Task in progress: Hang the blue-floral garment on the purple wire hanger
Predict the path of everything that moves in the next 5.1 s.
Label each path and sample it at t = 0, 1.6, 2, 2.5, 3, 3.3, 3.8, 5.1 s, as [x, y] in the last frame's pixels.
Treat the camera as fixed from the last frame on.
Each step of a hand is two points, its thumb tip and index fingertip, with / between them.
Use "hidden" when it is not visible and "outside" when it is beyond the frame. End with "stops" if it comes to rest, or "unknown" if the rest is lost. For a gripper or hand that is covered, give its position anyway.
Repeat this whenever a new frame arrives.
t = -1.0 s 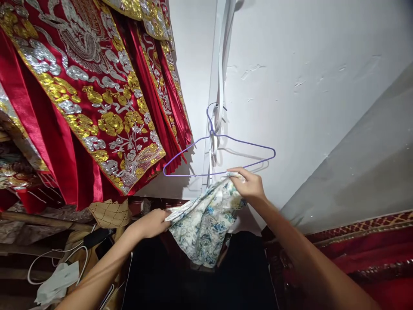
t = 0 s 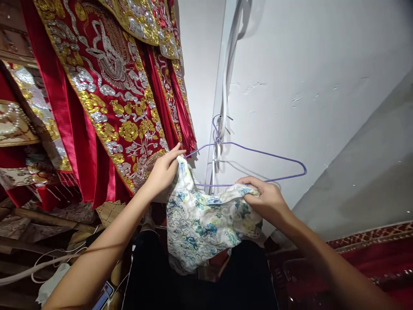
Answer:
blue floral garment: [205, 220] [223, 206] [237, 192] [188, 267] [203, 208] [207, 199] [207, 206] [219, 198]
purple wire hanger: [223, 161] [219, 154] [205, 145] [188, 214] [239, 157] [222, 155] [228, 160] [228, 160]
left hand: [179, 161]/[188, 153] [179, 161]/[179, 159] [187, 161]/[182, 159] [216, 188]/[216, 194] unknown

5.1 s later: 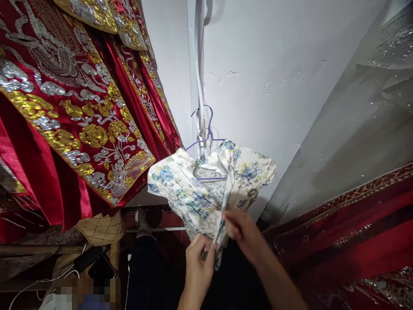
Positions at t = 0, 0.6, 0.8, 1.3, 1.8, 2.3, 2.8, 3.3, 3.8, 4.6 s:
blue floral garment: [206, 191] [205, 199] [211, 199] [204, 193] [213, 201] [217, 256] [213, 253] [200, 220] [209, 223] [221, 225]
left hand: [215, 244]/[214, 256] [204, 220]/[204, 213] [207, 179]/[206, 164] [152, 168]/[155, 167] [177, 209]/[179, 209] [219, 239]/[224, 241] [195, 245]/[197, 253] [164, 224]/[165, 226] [166, 169]/[164, 177] [203, 223]/[201, 226]
right hand: [222, 211]/[221, 221] [222, 170]/[217, 178] [223, 178]/[220, 189] [220, 206]/[219, 216] [228, 227]/[229, 243] [214, 228]/[205, 227] [208, 223]/[209, 223] [221, 170]/[215, 167] [231, 194]/[224, 184] [233, 198]/[221, 185]

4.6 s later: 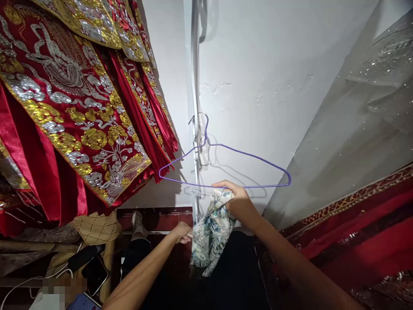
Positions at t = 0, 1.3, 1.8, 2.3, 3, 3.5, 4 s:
blue floral garment: [213, 228] [205, 215] [208, 208] [208, 206] [181, 255] [129, 253] [193, 205]
purple wire hanger: [216, 164] [210, 159] [194, 152] [199, 151] [166, 195] [131, 188] [191, 143]
left hand: [197, 226]/[196, 229] [183, 154]/[178, 162] [173, 141]/[174, 155] [167, 152]/[169, 158] [194, 170]/[194, 175] [172, 159]/[174, 148] [144, 192]/[161, 189]
right hand: [223, 202]/[213, 188] [251, 187]/[264, 156] unknown

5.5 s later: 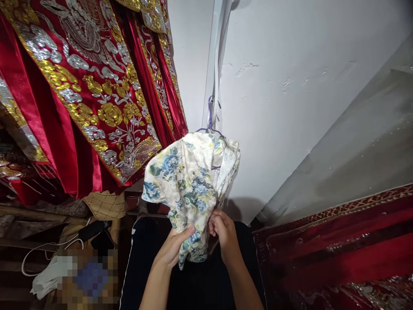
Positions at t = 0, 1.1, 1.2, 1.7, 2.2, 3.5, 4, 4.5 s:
blue floral garment: [192, 185] [202, 180] [203, 181] [201, 188] [213, 182] [216, 188] [213, 206] [205, 235]
left hand: [193, 225]/[194, 215] [200, 223]/[202, 224] [201, 225]/[204, 227] [202, 237]/[200, 246] [205, 171]/[205, 156] [180, 208]/[183, 216] [214, 226]/[219, 232] [198, 210]/[197, 220]
right hand: [210, 213]/[211, 220] [201, 218]/[197, 226] [204, 213]/[200, 221] [215, 148]/[209, 155] [216, 163]/[210, 170] [207, 217]/[207, 229] [223, 213]/[203, 216] [207, 213]/[207, 208]

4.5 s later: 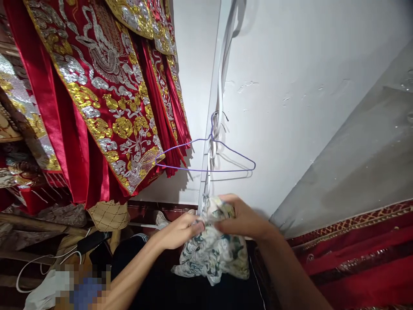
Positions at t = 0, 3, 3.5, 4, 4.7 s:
blue floral garment: [213, 248] [212, 236] [197, 248] [209, 196] [196, 195]
purple wire hanger: [210, 153] [185, 166] [209, 186] [232, 144] [219, 144]
left hand: [206, 222]/[203, 232] [193, 164]/[197, 163] [235, 181]/[240, 166] unknown
right hand: [216, 225]/[215, 219] [199, 179]/[195, 171] unknown

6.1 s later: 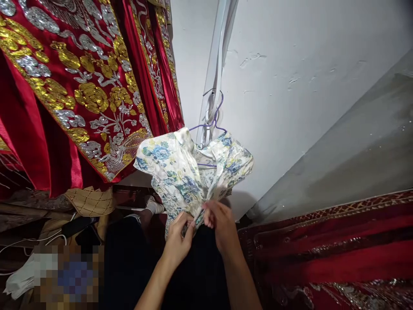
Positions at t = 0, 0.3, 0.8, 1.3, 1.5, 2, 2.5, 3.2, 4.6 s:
blue floral garment: [194, 177] [187, 178] [199, 180] [188, 177] [198, 181] [203, 206] [195, 248] [189, 205] [200, 205]
purple wire hanger: [210, 140] [210, 140] [210, 140] [210, 140] [210, 140] [210, 140] [210, 140] [210, 140] [224, 146]
left hand: [194, 223]/[196, 229] [189, 220]/[187, 228] [198, 164]/[203, 150] [132, 132]/[137, 135] [145, 171]/[147, 172] [175, 198]/[180, 200] [196, 215]/[201, 218] [147, 189]/[155, 190] [174, 140]/[182, 138]
right hand: [207, 200]/[202, 210] [221, 149]/[216, 154] [212, 157]/[206, 165] [204, 187]/[201, 197] [200, 206]/[194, 215] [211, 207]/[203, 218] [200, 228]/[196, 221] [226, 172]/[224, 176] [253, 187]/[257, 156]

